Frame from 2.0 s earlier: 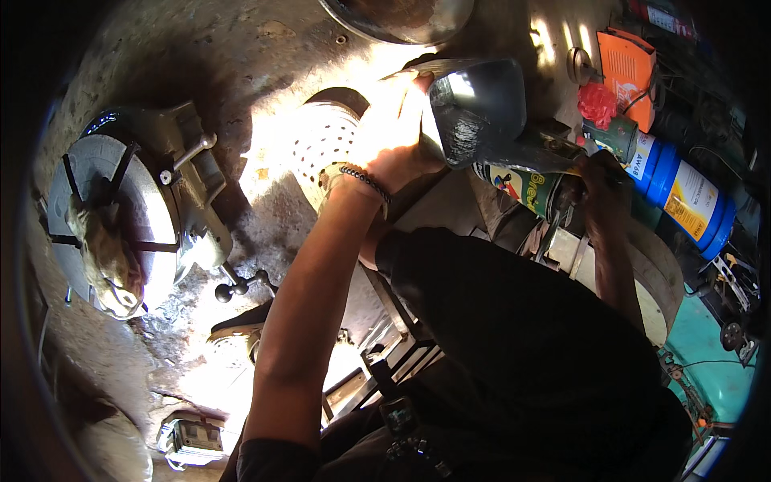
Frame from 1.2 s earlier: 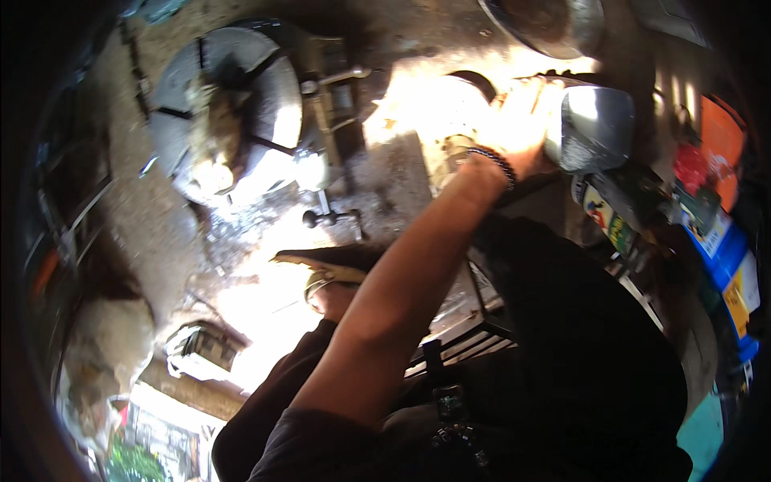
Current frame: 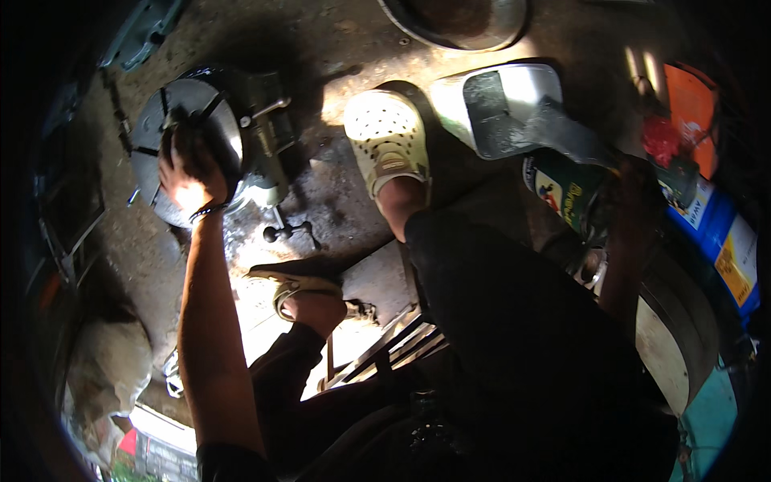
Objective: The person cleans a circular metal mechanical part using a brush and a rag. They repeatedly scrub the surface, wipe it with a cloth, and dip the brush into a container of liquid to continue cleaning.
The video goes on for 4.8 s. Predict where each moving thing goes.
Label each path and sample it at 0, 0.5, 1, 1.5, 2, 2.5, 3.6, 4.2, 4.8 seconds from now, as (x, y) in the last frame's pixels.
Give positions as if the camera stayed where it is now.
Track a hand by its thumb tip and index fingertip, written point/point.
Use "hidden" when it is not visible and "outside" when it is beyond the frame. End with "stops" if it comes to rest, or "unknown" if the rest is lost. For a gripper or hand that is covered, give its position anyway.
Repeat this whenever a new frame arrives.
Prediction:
paintbrush with yellow and grey handle: (578, 142) (599, 159) (405, 13) (303, 99) (297, 86) (278, 93) (301, 124) (260, 130) (265, 131)
left hand: (199, 134)/(183, 123) (208, 143)/(185, 121) (212, 135)/(187, 118) (215, 139)/(189, 122) stops
right hand: (622, 166)/(622, 158) (651, 165)/(646, 158) outside (326, 88)/(313, 79) (317, 83)/(315, 72) (297, 93)/(292, 78) (320, 127)/(303, 118) (278, 138)/(265, 126) (284, 137)/(270, 127)

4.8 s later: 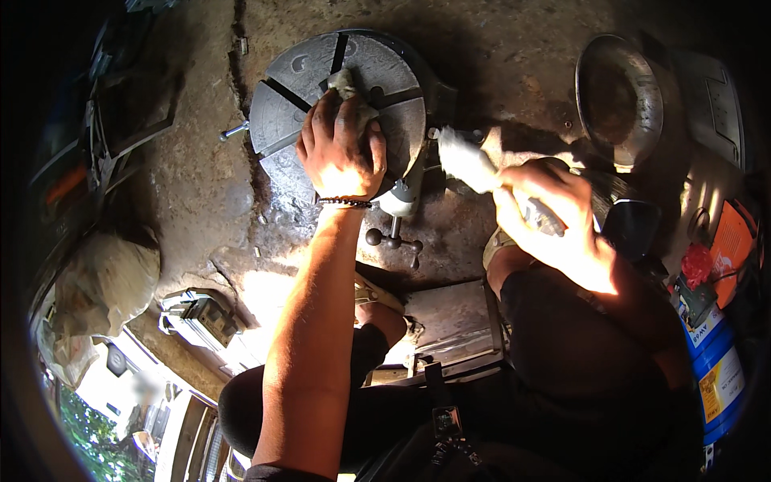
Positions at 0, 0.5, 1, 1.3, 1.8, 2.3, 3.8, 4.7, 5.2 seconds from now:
paintbrush with yellow and grey handle: (488, 177) (494, 159) (489, 156) (483, 168) (482, 166) (482, 165) (503, 165) (509, 94) (481, 95)
right hand: (501, 193)/(501, 181) (504, 177)/(507, 163) (499, 171)/(497, 158) (492, 184)/(496, 171) (490, 185)/(493, 172) (492, 187)/(494, 172) (538, 170)/(524, 168) (549, 62)/(534, 73) (500, 35)/(501, 42)

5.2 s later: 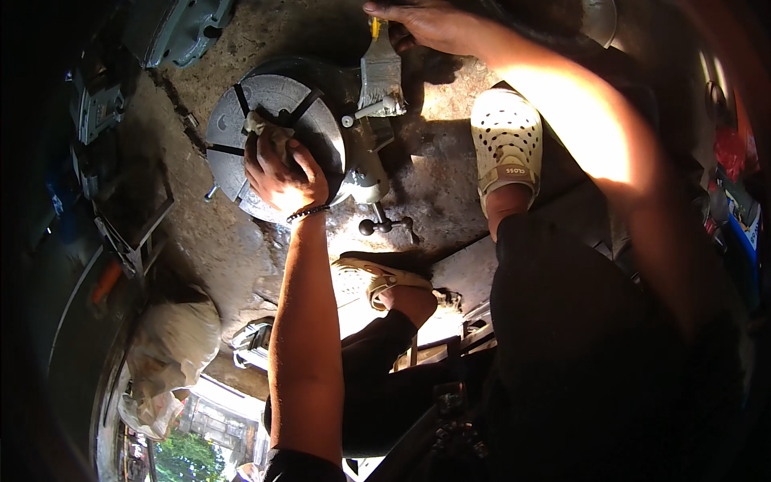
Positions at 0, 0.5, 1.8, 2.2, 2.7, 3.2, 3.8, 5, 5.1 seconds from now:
paintbrush with yellow and grey handle: (381, 60) (433, 70) (462, 103) (454, 95) (400, 39) (466, 10) (498, 76) (498, 26) (500, 28)
left hand: (294, 140)/(267, 126) (296, 140)/(269, 125) (297, 140)/(270, 126) (296, 140)/(270, 125) (296, 140)/(270, 125) (297, 142)/(271, 124) (309, 141)/(274, 123) (323, 134)/(281, 116) (320, 133)/(282, 117)
right hand: (352, 0)/(374, 1) (453, 29)/(460, 33) (515, 95)/(507, 94) (510, 80)/(500, 76) (448, 5)/(440, 13) outside (556, 32)/(537, 31) (571, 8)/(547, 3) (571, 0)/outside

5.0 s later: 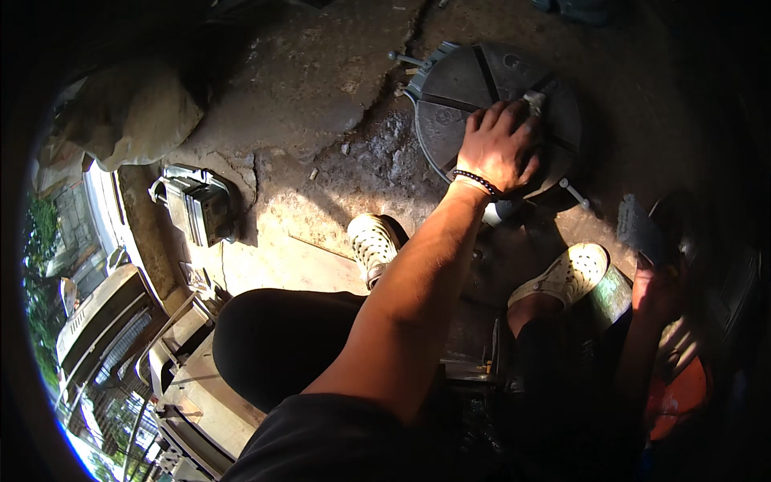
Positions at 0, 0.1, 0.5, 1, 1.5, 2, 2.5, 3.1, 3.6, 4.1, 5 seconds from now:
paintbrush with yellow and grey handle: (641, 231) (644, 237) (650, 247) (659, 264) (660, 272) (660, 276) (536, 259) (520, 245) (531, 239) (521, 238) (509, 243)
left hand: (532, 159)/(537, 119) (531, 156)/(536, 119) (524, 153)/(529, 115) (520, 141)/(522, 107) (520, 140)/(515, 101) (514, 135)/(505, 95) (517, 135)/(508, 97) (526, 142)/(524, 115) (524, 142)/(520, 106) stops
right hand: (675, 266)/(670, 253) (680, 266)/(675, 250) (682, 278)/(678, 262) (685, 299)/(681, 283) (688, 306)/(684, 295) (687, 308)/(680, 295) (545, 260)/(540, 252) (526, 245)/(527, 235) (533, 241)/(530, 236) (529, 237)/(531, 235) (524, 241)/(520, 251)

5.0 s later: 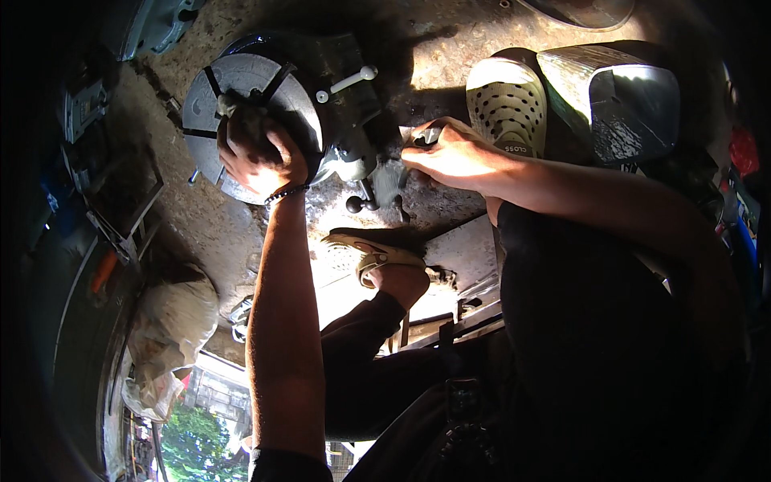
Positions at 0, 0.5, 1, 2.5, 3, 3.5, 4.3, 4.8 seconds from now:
paintbrush with yellow and grey handle: (398, 169) (400, 172) (401, 148) (401, 150) (421, 146) (429, 115) (418, 103) (449, 98)
left hand: (271, 119)/(243, 107) (272, 120)/(243, 107) (272, 121)/(239, 108) (270, 119)/(239, 112) (273, 120)/(242, 110) (270, 119)/(242, 112) (269, 119)/(235, 112) (310, 200)/(290, 198)
right hand: (407, 152)/(421, 159) (404, 158)/(425, 136) (401, 153)/(413, 128) (404, 155)/(408, 136) (421, 134)/(447, 151) (429, 114)/(446, 117) (435, 94)/(435, 91) (466, 83)/(461, 88)

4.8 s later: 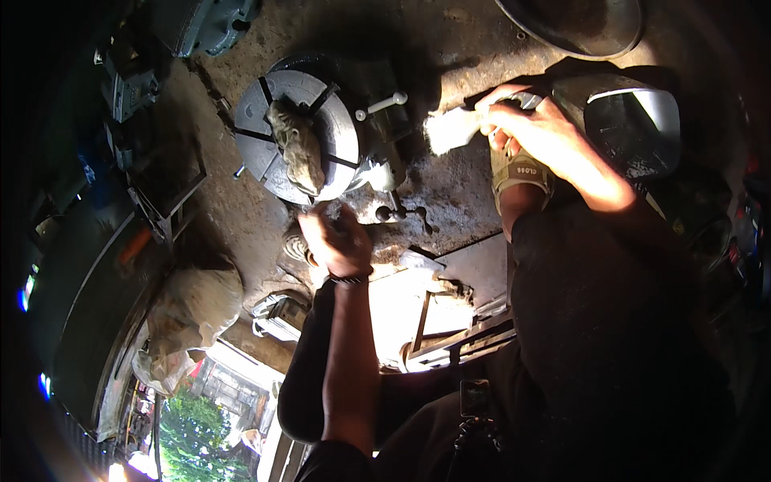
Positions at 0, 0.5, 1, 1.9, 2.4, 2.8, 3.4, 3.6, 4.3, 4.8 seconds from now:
paintbrush with yellow and grey handle: (467, 123) (467, 125) (465, 121) (461, 111) (439, 107) (435, 108) (435, 111) (439, 132) (419, 70) (417, 61)
left hand: (344, 203)/(327, 200) (411, 229)/(389, 209) (410, 217)/(397, 208) (407, 223)/(396, 215) (404, 227)/(395, 223) (405, 229)/(393, 223) (405, 228)/(394, 222) (405, 228)/(393, 223) (403, 231)/(389, 224) (407, 233)/(388, 226)
right hand: (482, 111)/(478, 115) (482, 115)/(481, 114) (477, 111)/(477, 114) (466, 105)/(471, 104) (445, 112)/(444, 101) (443, 122)/(441, 106) (442, 125)/(439, 109) (442, 129)/(440, 116) (416, 77)/(426, 66) (414, 61)/(424, 56)

